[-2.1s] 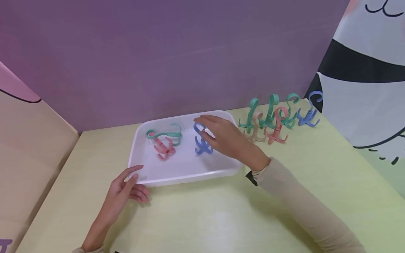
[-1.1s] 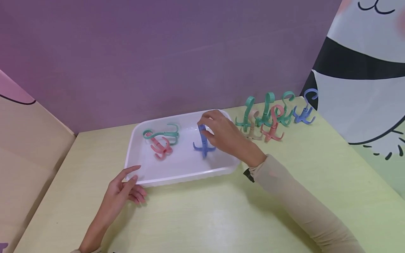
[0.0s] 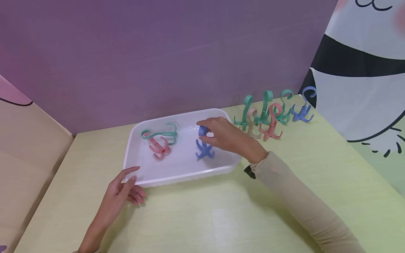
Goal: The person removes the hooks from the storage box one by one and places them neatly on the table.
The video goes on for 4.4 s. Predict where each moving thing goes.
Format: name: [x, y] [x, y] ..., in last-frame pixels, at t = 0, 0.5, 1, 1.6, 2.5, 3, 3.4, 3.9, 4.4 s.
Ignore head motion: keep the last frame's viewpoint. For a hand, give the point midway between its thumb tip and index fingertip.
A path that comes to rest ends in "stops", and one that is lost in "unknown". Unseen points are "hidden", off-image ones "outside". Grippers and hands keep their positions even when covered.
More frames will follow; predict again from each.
blue plastic hook: [204, 144] [203, 145] [204, 144] [207, 139] [232, 126] [248, 121] [263, 114] [282, 106] [294, 103]
right hand: [206, 133] [206, 131] [207, 131] [212, 125] [241, 113] [257, 110] [272, 103] [291, 91] [302, 87]

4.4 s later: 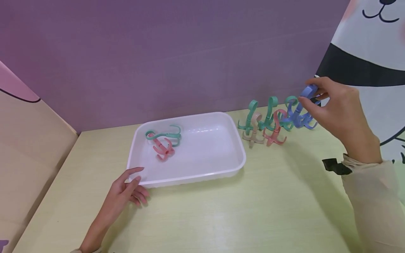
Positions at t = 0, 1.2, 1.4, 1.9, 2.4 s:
blue plastic hook: [299, 110] [303, 122] [302, 125] [301, 127] [301, 128]
right hand: [308, 94] [309, 108] [308, 110] [307, 113] [309, 106]

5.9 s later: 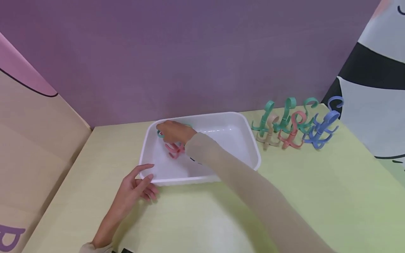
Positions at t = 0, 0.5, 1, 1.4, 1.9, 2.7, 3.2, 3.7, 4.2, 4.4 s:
green plastic hook: [171, 133] [174, 137] [174, 138] [185, 135] [196, 137] [203, 136] [205, 133] [220, 131] [235, 132] [242, 133]
right hand: [171, 135] [168, 137] [170, 135] [180, 127] [194, 126] [207, 127] [210, 125] [226, 122] [242, 123] [250, 122]

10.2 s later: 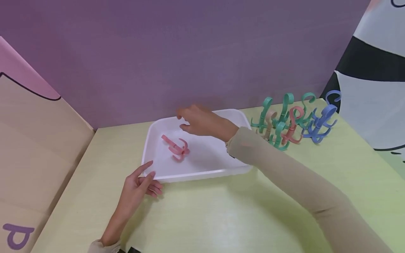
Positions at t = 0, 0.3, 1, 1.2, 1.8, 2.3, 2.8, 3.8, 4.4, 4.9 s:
pink plastic hook: [176, 148] [176, 148] [176, 148] [175, 149] [173, 150] [174, 151] [166, 155] [168, 156] [175, 148] [190, 142]
right hand: [189, 124] [182, 129] [173, 136] [176, 138] [171, 140] [168, 147] [167, 142] [172, 143] [180, 139] [196, 136]

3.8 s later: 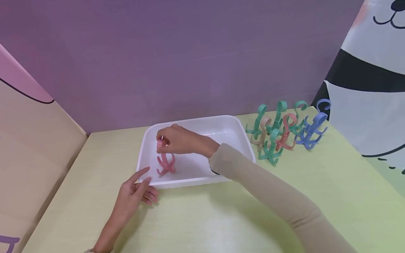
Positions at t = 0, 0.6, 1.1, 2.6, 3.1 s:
pink plastic hook: [165, 160] [172, 152] [187, 146] [236, 146] [254, 144]
right hand: [169, 147] [177, 143] [192, 140] [246, 134] [265, 134]

